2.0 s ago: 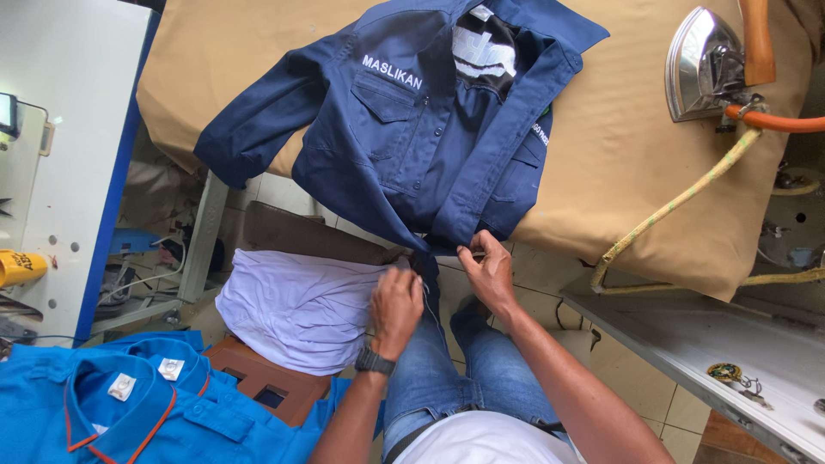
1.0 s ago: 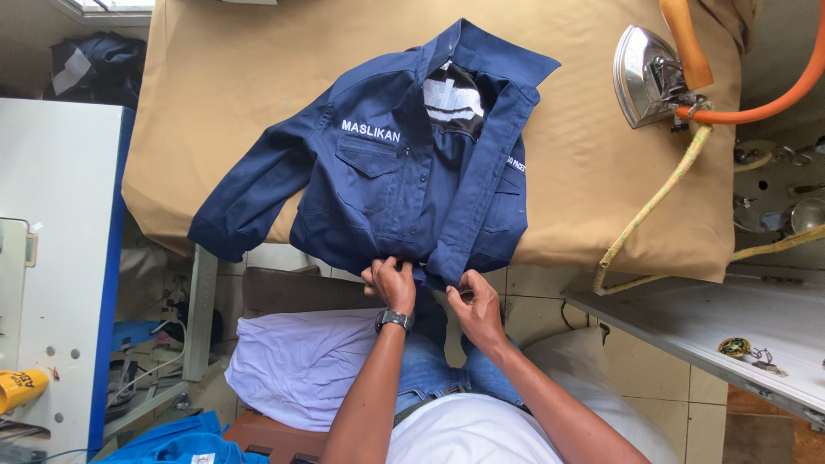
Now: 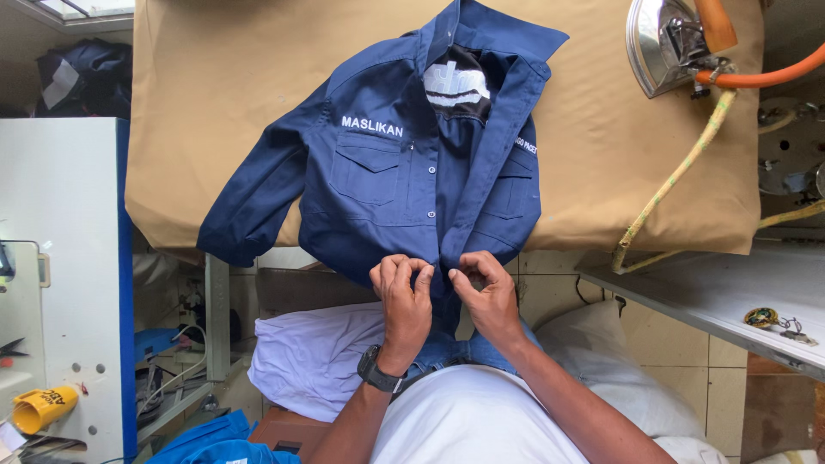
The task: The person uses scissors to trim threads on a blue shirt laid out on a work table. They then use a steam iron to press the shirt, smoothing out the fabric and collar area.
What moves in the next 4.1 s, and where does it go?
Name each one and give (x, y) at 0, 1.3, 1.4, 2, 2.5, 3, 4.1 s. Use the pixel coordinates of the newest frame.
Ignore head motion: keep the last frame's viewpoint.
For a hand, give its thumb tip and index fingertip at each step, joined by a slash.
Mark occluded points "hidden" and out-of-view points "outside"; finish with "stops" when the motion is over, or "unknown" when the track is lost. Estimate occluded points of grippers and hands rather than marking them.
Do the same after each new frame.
navy blue shirt: (419, 174) (424, 174) (425, 172) (429, 181) (434, 177) (465, 186) (492, 150)
left hand: (433, 270)/(427, 269) (468, 248)/(473, 247) (454, 244)/(456, 237) (320, 205)/(315, 209) (451, 311)/(454, 293) (558, 245)/(588, 237) (490, 47)/(491, 39)
right hand: (453, 274)/(457, 270) (477, 251)/(482, 242) (486, 241)/(490, 235) (507, 232)/(512, 231) (529, 212)/(533, 203) (598, 245)/(602, 239) (637, 192)/(640, 182)

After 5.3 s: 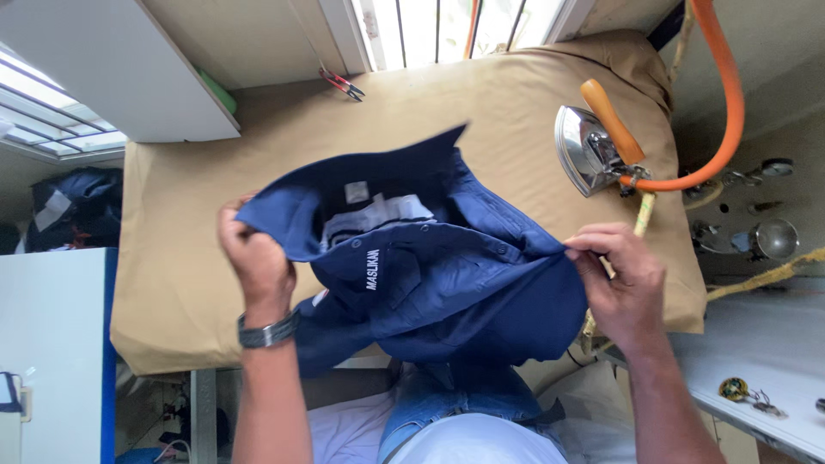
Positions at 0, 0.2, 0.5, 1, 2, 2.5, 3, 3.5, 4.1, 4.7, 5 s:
navy blue shirt: (425, 277) (381, 280) (426, 289) (452, 272) (443, 262) (438, 271) (437, 277) (433, 273) (430, 275) (438, 281) (441, 288)
left hand: (264, 201)/(254, 195) (87, 340)/(80, 327) (249, 291)/(235, 288) (463, 235)/(460, 234) (456, 193)/(458, 191) (453, 216)/(454, 215) (455, 215)/(458, 217) (454, 222)/(459, 215) (458, 224)/(456, 215) (455, 227)/(455, 218) (447, 227)/(447, 213)
right hand: (572, 249)/(573, 240) (623, 189)/(628, 190) (524, 208)/(514, 202) (526, 211)/(522, 202) (465, 231)/(471, 224) (459, 230)/(465, 223) (461, 230)/(468, 225) (457, 221)/(473, 208) (464, 220)/(466, 214) (470, 228)/(469, 215) (457, 229)/(457, 216)

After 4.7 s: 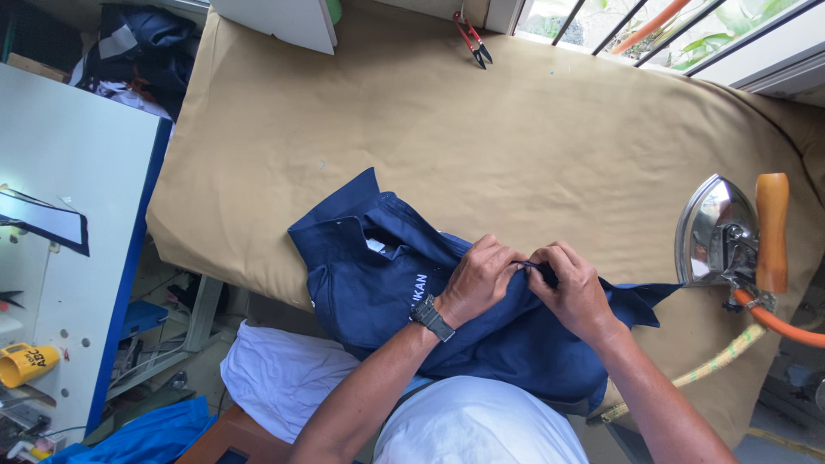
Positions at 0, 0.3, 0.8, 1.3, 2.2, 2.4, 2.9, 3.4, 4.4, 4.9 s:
navy blue shirt: (477, 329) (477, 339) (469, 330) (461, 293) (449, 305) (443, 325) (438, 332) stops
red thread snips: (473, 43) (473, 43) (473, 43) (473, 43) (457, 243) (416, 265) stops
left hand: (516, 268)/(520, 260) (507, 264)/(514, 251) (504, 276)/(516, 264) (357, 252)/(355, 224) (353, 248)/(352, 250) (366, 259)/(369, 263) (374, 267)/(380, 267) (375, 269)/(384, 267) stops
right hand: (531, 272)/(536, 259) (516, 268)/(524, 256) (520, 295)/(515, 275) (488, 113)/(461, 98) (458, 255)/(453, 236) (412, 277)/(409, 249) (401, 279)/(405, 257) (404, 273)/(404, 260) (410, 272)/(412, 260) (412, 274)/(414, 264)

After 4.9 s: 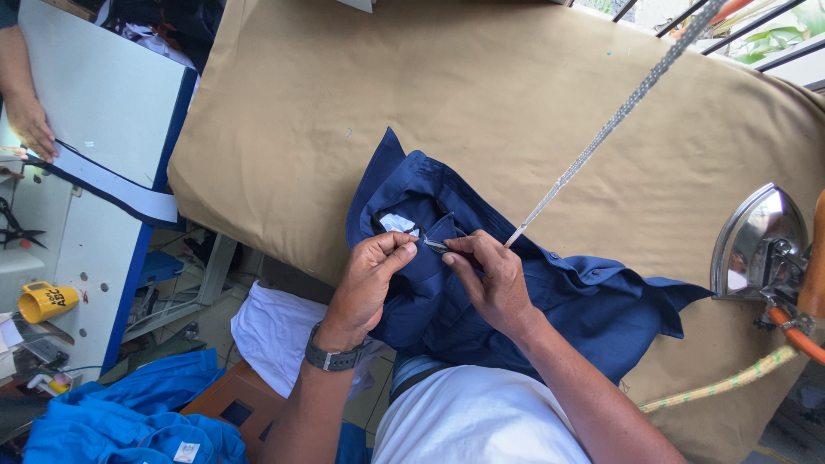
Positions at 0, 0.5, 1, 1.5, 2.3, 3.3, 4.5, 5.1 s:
navy blue shirt: (470, 322) (482, 308) (490, 329) (490, 329) (487, 324) (487, 330) (489, 334) (491, 325)
red thread snips: (446, 249) (509, 234) (448, 257) (447, 253) (470, 250) (460, 253) stops
left hand: (413, 247)/(422, 246) (406, 240)/(409, 239) (393, 224)/(399, 233) (384, 225)/(389, 240) (360, 240)/(364, 234) (369, 250)/(371, 265) (379, 251)/(385, 263) (386, 254)/(392, 258)
right hand: (447, 258)/(449, 247) (495, 237)/(504, 221) (437, 265)/(450, 246) (434, 259)/(444, 247) (451, 243)/(449, 241) (448, 262)/(460, 254) (443, 261)/(455, 258) (430, 264)/(435, 241)

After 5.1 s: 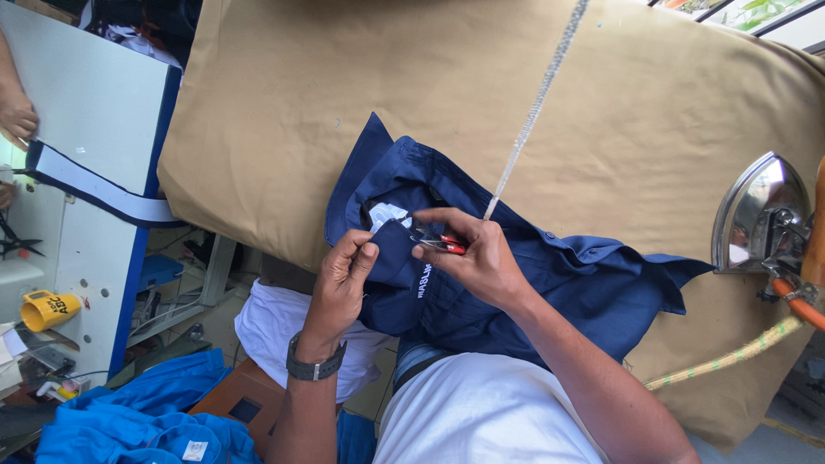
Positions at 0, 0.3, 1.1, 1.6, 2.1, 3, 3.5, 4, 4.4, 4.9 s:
navy blue shirt: (483, 312) (480, 292) (477, 305) (479, 325) (476, 280) (321, 359) (189, 458) (435, 213) (462, 208) (485, 208)
red thread snips: (442, 242) (519, 200) (455, 235) (430, 253) (632, 114) outside stops
left hand: (374, 246)/(381, 250) (368, 242)/(373, 253) (341, 236)/(346, 245) (338, 240)/(344, 246) (321, 296)/(321, 290) (123, 390)/(113, 396) outside unknown
right hand: (419, 253)/(424, 230) (487, 199)/(488, 201) (432, 248)/(437, 216) (406, 302)/(424, 211) (608, 158)/(641, 110) (262, 388)/(246, 381) outside (574, 337)/(615, 323) (610, 264)/(622, 262) (690, 242)/(733, 225)

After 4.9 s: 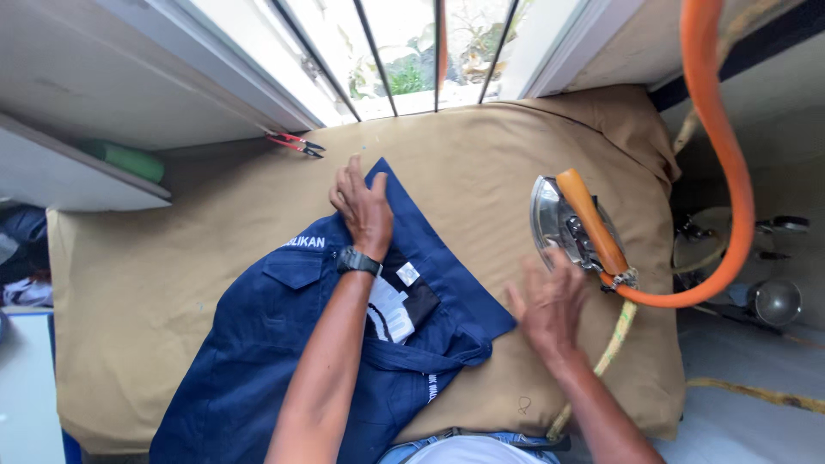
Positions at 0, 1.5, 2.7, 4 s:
navy blue shirt: (342, 342) (323, 325) stops
steam iron with wooden handle: (574, 226) (391, 169) (414, 226) (554, 238)
left hand: (381, 192)/(384, 178) (262, 305)/(232, 290) (240, 305)/(218, 292) (298, 212)/(303, 187)
right hand: (512, 291)/(531, 265) (384, 158)/(387, 142) (409, 217)/(410, 202) (462, 312)/(470, 301)

